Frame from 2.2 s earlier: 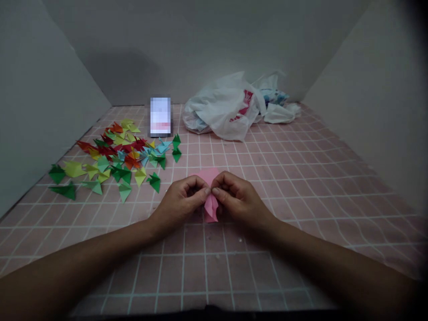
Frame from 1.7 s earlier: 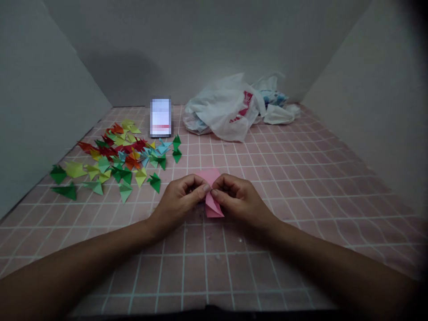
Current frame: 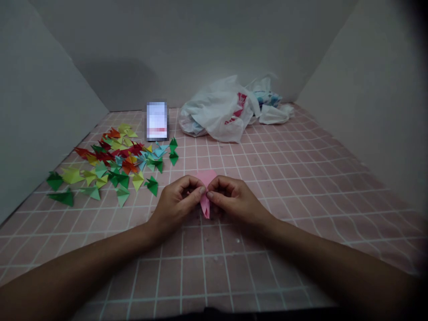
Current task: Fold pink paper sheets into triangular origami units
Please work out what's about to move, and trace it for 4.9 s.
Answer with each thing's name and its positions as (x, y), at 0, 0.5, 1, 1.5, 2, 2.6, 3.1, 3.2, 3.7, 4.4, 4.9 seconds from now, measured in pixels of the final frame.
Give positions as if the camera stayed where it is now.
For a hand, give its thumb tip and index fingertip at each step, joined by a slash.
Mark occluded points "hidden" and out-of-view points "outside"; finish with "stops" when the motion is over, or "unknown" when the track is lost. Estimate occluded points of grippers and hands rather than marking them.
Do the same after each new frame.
pink folded origami paper: (205, 202) (206, 203) (208, 202) (207, 201) (202, 190) (200, 191) (204, 187) stops
left hand: (206, 190)/(204, 193) (207, 190)/(205, 193) (206, 191)/(205, 194) (206, 192)/(205, 194) (197, 179)/(193, 184) (198, 180)/(193, 184) (200, 187)/(198, 184) (204, 193)/(201, 187) (204, 190)/(205, 189) (209, 191)/(205, 189) (208, 191)/(205, 189)
right hand: (205, 195)/(210, 196) (205, 194)/(210, 198) (210, 194)/(211, 198) (211, 194)/(211, 202) (210, 187)/(210, 187) (207, 194)/(208, 196) (211, 191)/(210, 197) (212, 191)/(211, 197) (209, 192)/(210, 198) (206, 192)/(210, 184) (208, 193)/(208, 178)

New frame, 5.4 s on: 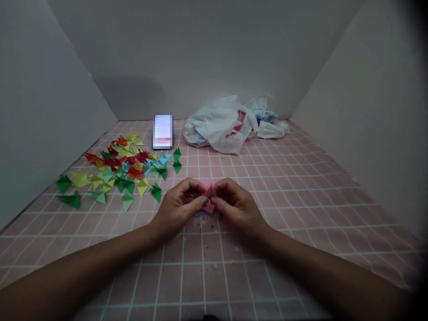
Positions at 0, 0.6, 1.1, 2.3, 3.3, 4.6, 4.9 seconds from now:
left hand: (209, 197)/(206, 194) (202, 192)/(200, 186) (211, 204)/(208, 189) (207, 198)/(211, 192) (207, 199)/(209, 190) (205, 194)/(205, 180) (201, 192)/(207, 182)
right hand: (210, 199)/(212, 195) (214, 199)/(210, 202) (216, 196)/(212, 196) (211, 198)/(205, 200) (211, 200)/(207, 203) (207, 201)/(206, 196) (208, 202)/(206, 198)

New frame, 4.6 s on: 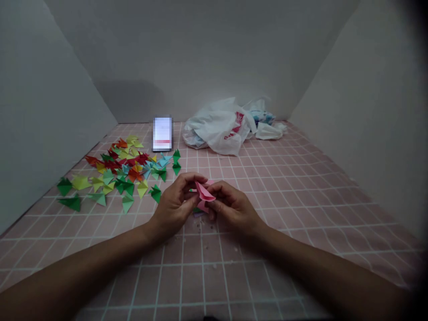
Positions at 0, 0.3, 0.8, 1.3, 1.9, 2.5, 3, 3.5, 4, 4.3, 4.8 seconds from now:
left hand: (204, 195)/(204, 181) (200, 193)/(205, 183) (203, 195)/(199, 193) (207, 197)/(205, 190) (208, 199)/(207, 195) (206, 200)/(209, 200) (202, 201)/(206, 202) (201, 201)/(204, 203) (204, 203)/(203, 199) (205, 201)/(202, 196) (207, 197)/(205, 193)
right hand: (206, 202)/(205, 197) (207, 203)/(205, 199) (207, 205)/(208, 196) (208, 200)/(209, 197) (210, 197)/(211, 200) (211, 200)/(212, 202) (213, 203)/(213, 208) (211, 204)/(212, 211) (212, 205)/(213, 209) (213, 203)/(212, 209) (211, 196)/(216, 198)

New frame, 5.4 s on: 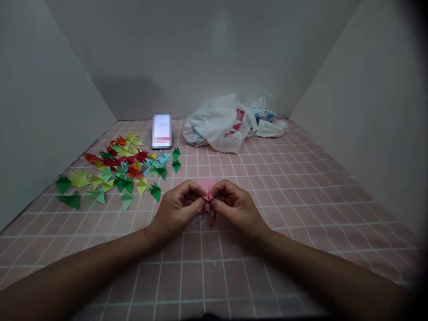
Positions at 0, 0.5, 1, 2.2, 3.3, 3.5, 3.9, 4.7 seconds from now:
left hand: (207, 201)/(204, 198) (203, 196)/(200, 193) (198, 201)/(201, 204) (206, 194)/(206, 199) (205, 195)/(209, 192) (203, 192)/(204, 193) (204, 194)/(204, 195) (207, 203)/(206, 204)
right hand: (207, 202)/(212, 198) (214, 194)/(215, 189) (213, 191)/(217, 199) (210, 194)/(215, 203) (208, 196)/(216, 207) (209, 198)/(217, 208) (210, 199)/(219, 207) (211, 202)/(217, 208)

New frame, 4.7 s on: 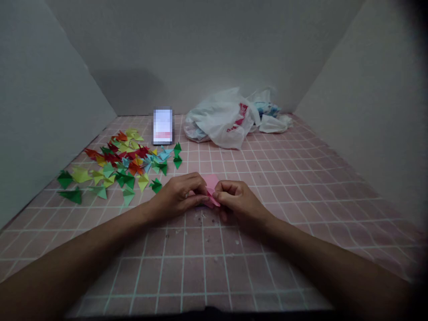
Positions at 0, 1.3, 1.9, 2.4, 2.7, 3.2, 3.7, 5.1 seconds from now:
left hand: (208, 198)/(208, 200) (204, 186)/(200, 190) (208, 187)/(205, 191) (206, 187)/(203, 194) (207, 188)/(206, 198) (210, 191)/(205, 198) (208, 192)/(204, 202) (204, 183)/(204, 178)
right hand: (213, 197)/(219, 203) (211, 197)/(218, 202) (211, 197)/(217, 204) (210, 194)/(214, 195) (209, 193)/(215, 199) (208, 193)/(215, 201) (206, 198)/(212, 203) (214, 195)/(215, 181)

